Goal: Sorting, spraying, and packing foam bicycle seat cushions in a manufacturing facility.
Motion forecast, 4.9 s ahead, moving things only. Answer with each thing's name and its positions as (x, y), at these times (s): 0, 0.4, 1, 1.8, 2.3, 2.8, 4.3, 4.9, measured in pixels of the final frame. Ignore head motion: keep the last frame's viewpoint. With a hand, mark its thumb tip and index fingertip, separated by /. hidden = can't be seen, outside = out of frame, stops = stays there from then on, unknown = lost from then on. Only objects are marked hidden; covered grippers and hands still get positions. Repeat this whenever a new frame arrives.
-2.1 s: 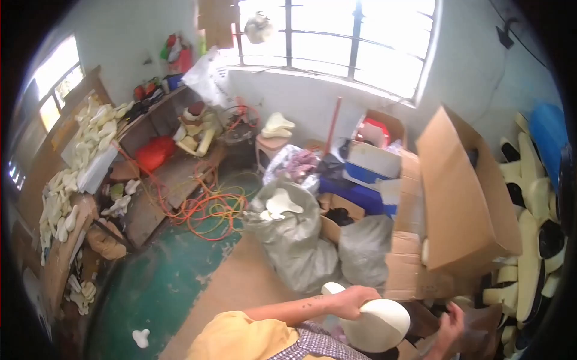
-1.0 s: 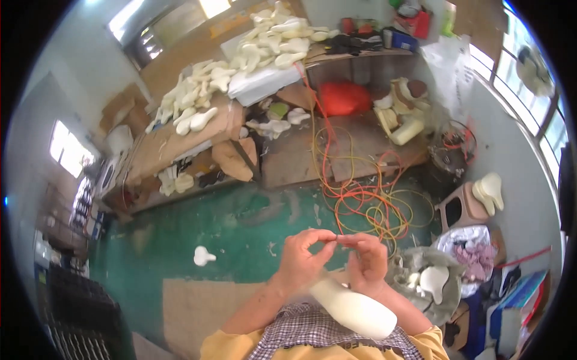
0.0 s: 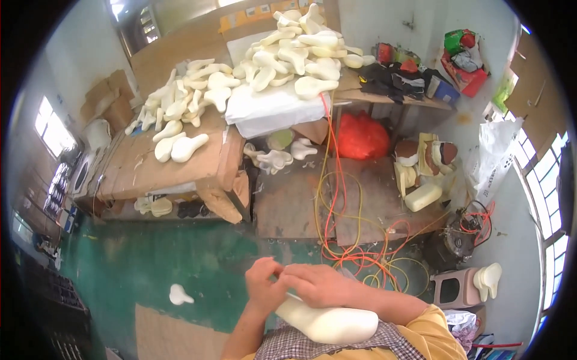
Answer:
metal spray gun: hidden hidden hidden hidden hidden hidden (362, 79) (281, 68)
cream foam seat cushion: (329, 322) (280, 231) (259, 75) (269, 73) (250, 103) (236, 101) (237, 93) (237, 93)
cream foam seat cushion: (314, 87) (314, 87) (314, 87) (314, 87) (314, 87) (314, 87) (281, 86) (275, 80)
left hand: (289, 274)/(282, 274) (240, 226)/(235, 228) (234, 110)/(234, 109) (251, 94)/(253, 93) (224, 107)/(221, 110) (242, 115)/(228, 118) (279, 110)/(274, 116) (212, 154)/(201, 152)
right hand: (300, 291)/(288, 280) (241, 233)/(233, 229) (251, 100)/(248, 100) (338, 79)/(338, 76) (342, 107)/(346, 108) (350, 106)/(351, 105) (359, 84)/(360, 81) (284, 71)/(282, 71)

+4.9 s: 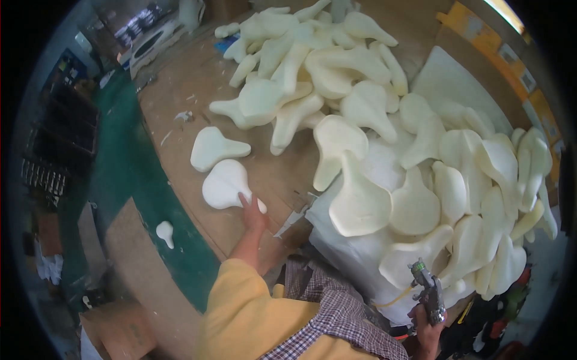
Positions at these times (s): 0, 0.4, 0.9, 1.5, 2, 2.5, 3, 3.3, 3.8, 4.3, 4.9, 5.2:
metal spray gun: (429, 292) (401, 247) (385, 258) (416, 308) (429, 349) (451, 344) (433, 329) (430, 317) (437, 304) (435, 284) (446, 268) (447, 266)
cream foam seat cushion: (359, 202) (359, 202) (359, 202) (359, 202) (359, 202) (359, 202) (355, 194) (368, 187) (349, 100) (297, 23) hidden hidden
cream foam seat cushion: (228, 185) (236, 178) (236, 173) (337, 212) (411, 227) (405, 189) hidden hidden hidden hidden hidden hidden
cream foam seat cushion: (338, 144) (338, 144) (338, 144) (338, 144) (338, 144) (338, 144) (338, 144) (338, 144) (338, 144) (349, 145) (383, 139) outside
left hand: (265, 213)/(255, 195) (224, 188)/(230, 180) (238, 187)/(223, 183) (319, 215)/(304, 198) (383, 222)/(379, 204) (373, 172)/(372, 162) (340, 207)/(332, 194) (344, 196)/(338, 176) (334, 135)/(330, 126) (336, 151)/(330, 145) (363, 146)/(362, 138) (372, 66)/(370, 63)
right hand: (419, 309)/(423, 296) (392, 273)/(395, 249) (376, 282)/(381, 257) (404, 323)/(417, 299) outside/(438, 338) (438, 356)/(457, 332) (420, 345)/(439, 316) (417, 329)/(433, 303) (419, 322)/(440, 293) (419, 302)/(440, 271) (430, 282)/(450, 256) (434, 275)/(452, 256)

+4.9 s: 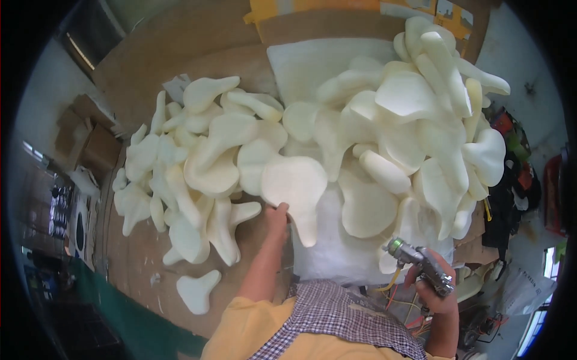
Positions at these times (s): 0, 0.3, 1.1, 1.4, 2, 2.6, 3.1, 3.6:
metal spray gun: (421, 265) (423, 257) (407, 235) (412, 226) (382, 227) (389, 239) (384, 235) (395, 235)
cream foam seat cushion: (295, 189) (149, 129) hidden hidden hidden hidden hidden hidden
cream foam seat cushion: (332, 138) (332, 138) (290, 143) (261, 116) hidden hidden hidden hidden
cream foam seat cushion: (255, 162) (255, 162) (255, 162) (255, 162) (281, 168) (298, 212) (314, 203) (307, 191)
left hand: (287, 204)/(281, 196) (233, 139)/(231, 133) (278, 156)/(261, 147) (245, 134)/(236, 130) (264, 163)/(251, 154) (288, 216)/(277, 210) (293, 209)/(300, 211) (281, 195)/(290, 195)
right hand: (414, 289)/(419, 251) (416, 278)/(423, 241) (396, 257)/(399, 224) (404, 251)/(410, 213) (375, 247)/(380, 213) (381, 259)/(387, 225) (376, 256)/(381, 221) (387, 255)/(394, 221)

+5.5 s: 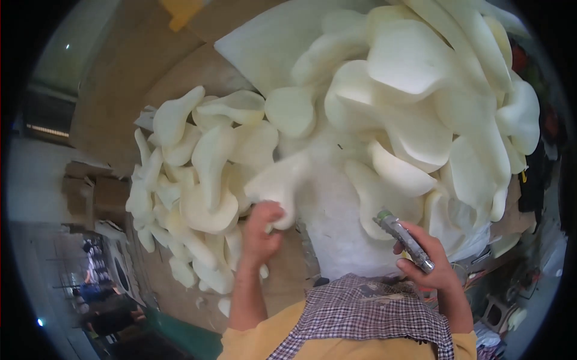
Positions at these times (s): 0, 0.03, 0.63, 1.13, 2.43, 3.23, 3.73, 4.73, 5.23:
metal spray gun: (406, 241) (407, 241) (409, 243) (396, 230) (428, 254) (427, 229) (462, 292) (472, 328) (497, 316)
cream foam seat cushion: (279, 184) (281, 193) (61, 125) hidden hidden hidden hidden hidden hidden
cream foam seat cushion: (291, 111) (291, 111) (291, 111) (298, 113) (105, 190) hidden hidden hidden hidden
cream foam seat cushion: hidden hidden (302, 47) (302, 47) (302, 47) (230, 168) (100, 189) hidden hidden
cream foam seat cushion: (380, 200) (380, 200) (380, 200) (380, 200) (380, 200) (380, 200) (380, 200) (313, 243) hidden
cream foam seat cushion: (401, 171) (401, 171) (401, 171) (401, 171) (401, 171) (401, 171) (401, 171) (401, 171) (387, 203)
left hand: (270, 224)/(265, 206) (282, 229)/(281, 214) (244, 117)/(236, 111) (279, 106)/(267, 98) (257, 102)/(254, 99) (262, 178)/(249, 175) (233, 183)/(233, 176) (294, 246)/(282, 245) (365, 193)/(351, 186)
right hand: (397, 267)/(400, 225) (398, 267)/(400, 225) (399, 267)/(406, 226) (386, 254)/(390, 214) (418, 278)/(426, 232) (416, 268)/(424, 203) (444, 325)/(461, 270) (462, 349)/(471, 315) (486, 334)/(500, 302)

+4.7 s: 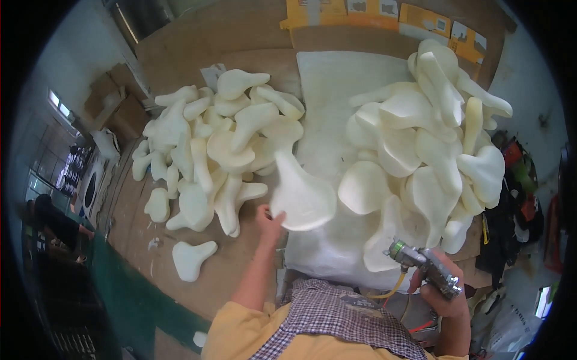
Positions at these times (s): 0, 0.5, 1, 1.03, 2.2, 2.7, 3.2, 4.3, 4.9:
metal spray gun: (426, 266) (449, 299) (448, 275) (448, 273) (463, 283) (463, 283) (513, 247) (422, 192) (421, 215)
cream foam seat cushion: (386, 241) (386, 241) (386, 241) (386, 241) (353, 227) (318, 223) hidden hidden hidden
cream foam seat cushion: (363, 187) (362, 189) (297, 177) (300, 178) hidden hidden hidden hidden hidden
cream foam seat cushion: hidden hidden hidden hidden hidden hidden hidden (302, 176) (291, 185)
left hand: (279, 209)/(269, 206) (347, 197)/(338, 193) (268, 185)/(253, 167) (268, 187)/(252, 169) (329, 241)/(319, 226) (299, 234)/(290, 220) (308, 151)/(305, 148) (323, 208)/(314, 195) (277, 185)/(272, 178)
right hand: (419, 292)/(424, 253) (439, 317)/(450, 284) (444, 292)/(444, 265) (443, 290)/(442, 262) (459, 300)/(460, 273) (461, 298)/(461, 271) (506, 253)/(506, 245) (416, 205)/(420, 184) (417, 230)/(422, 202)

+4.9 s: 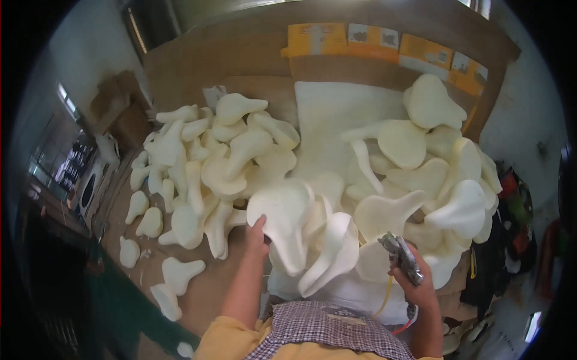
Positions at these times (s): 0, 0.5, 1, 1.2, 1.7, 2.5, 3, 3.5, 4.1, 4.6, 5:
metal spray gun: (402, 258) (423, 293) (413, 285) (398, 281) (366, 277) (392, 260) (385, 272) (387, 262) (363, 277) (394, 270) (389, 284)
cream foam seat cushion: (281, 216) (309, 167) (261, 121) (191, 91) hidden hidden hidden hidden hidden hidden hidden
cream foam seat cushion: hidden (295, 225) (295, 225) (287, 218) (253, 154) hidden hidden hidden hidden hidden hidden
cream foam seat cushion: (332, 252) (332, 252) (332, 252) (332, 252) (332, 252) (329, 226) (282, 156) (195, 99) hidden hidden hidden
cream foam seat cushion: hidden hidden hidden hidden (285, 236) (285, 236) (285, 236) (285, 236) (276, 179) (214, 103) hidden
left hand: (267, 215)/(264, 207) (291, 170)/(277, 158) (243, 155)/(247, 155) (275, 199)/(278, 201) (258, 170)/(244, 160) (316, 211)/(316, 192) (267, 163)/(255, 151) (292, 216)/(299, 202) (261, 195)/(255, 191) (279, 173)/(279, 169) (309, 228)/(314, 219)
right hand: (395, 273)/(404, 246) (412, 312)/(419, 279) (402, 308)/(416, 270) (387, 301)/(402, 264) (355, 301)/(361, 264) (378, 284)/(394, 247) (371, 296)/(383, 258) (373, 285)/(390, 248) (354, 300)/(361, 264) (379, 294)/(398, 255) (374, 304)/(393, 270)

